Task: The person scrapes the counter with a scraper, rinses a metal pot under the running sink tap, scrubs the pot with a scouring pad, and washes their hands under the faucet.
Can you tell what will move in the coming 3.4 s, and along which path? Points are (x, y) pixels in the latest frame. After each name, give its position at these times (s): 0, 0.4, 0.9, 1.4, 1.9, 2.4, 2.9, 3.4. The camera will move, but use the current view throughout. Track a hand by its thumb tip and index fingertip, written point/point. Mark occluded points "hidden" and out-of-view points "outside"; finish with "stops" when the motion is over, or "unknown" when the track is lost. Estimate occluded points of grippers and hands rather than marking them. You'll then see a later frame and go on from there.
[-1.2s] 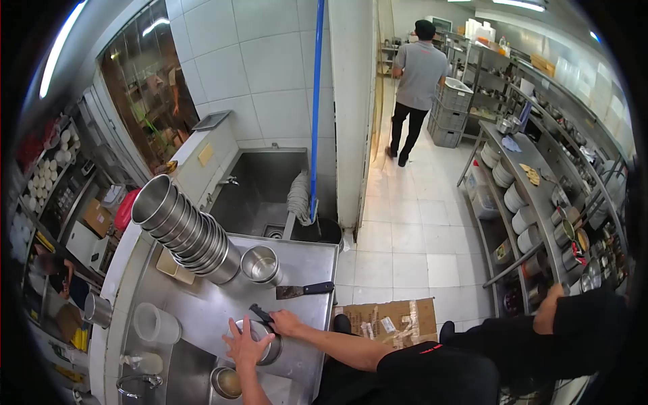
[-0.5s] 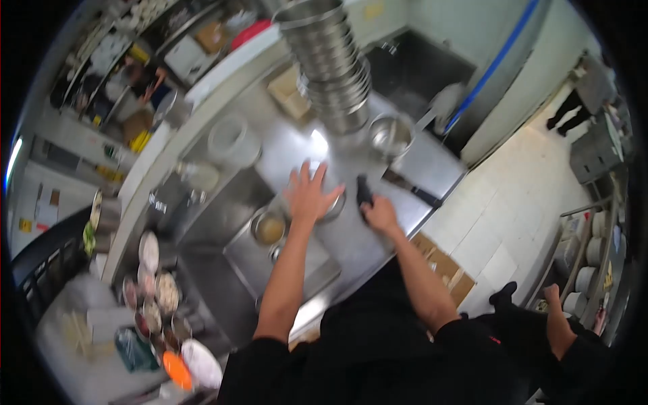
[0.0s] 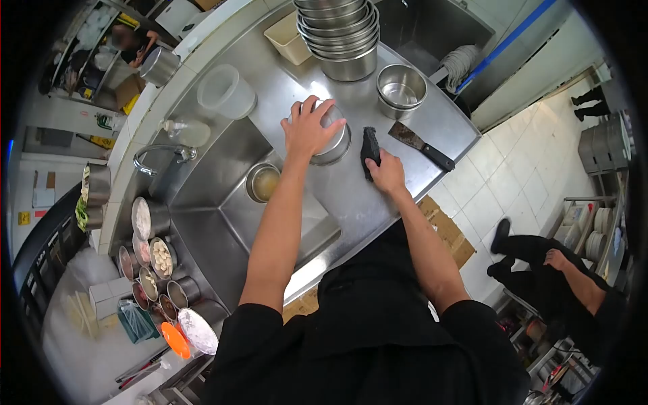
dark scouring pad: (370, 150) (360, 137) (344, 111) (362, 146) (372, 148) (372, 148) (372, 148) hidden
left hand: (343, 125)/(331, 104) (353, 141)/(339, 116) (350, 141)/(338, 115) (348, 128)/(327, 110) (283, 153)/(266, 140) (275, 232)/(272, 226) (209, 167)/(196, 150) (200, 187)/(204, 176)
right hand: (368, 161)/(377, 158) (358, 150)/(365, 146) (351, 126)/(352, 122) (359, 160)/(364, 157) (399, 176)/(406, 160) (318, 229)/(314, 193) (292, 227)/(287, 202) (206, 179)/(203, 181)

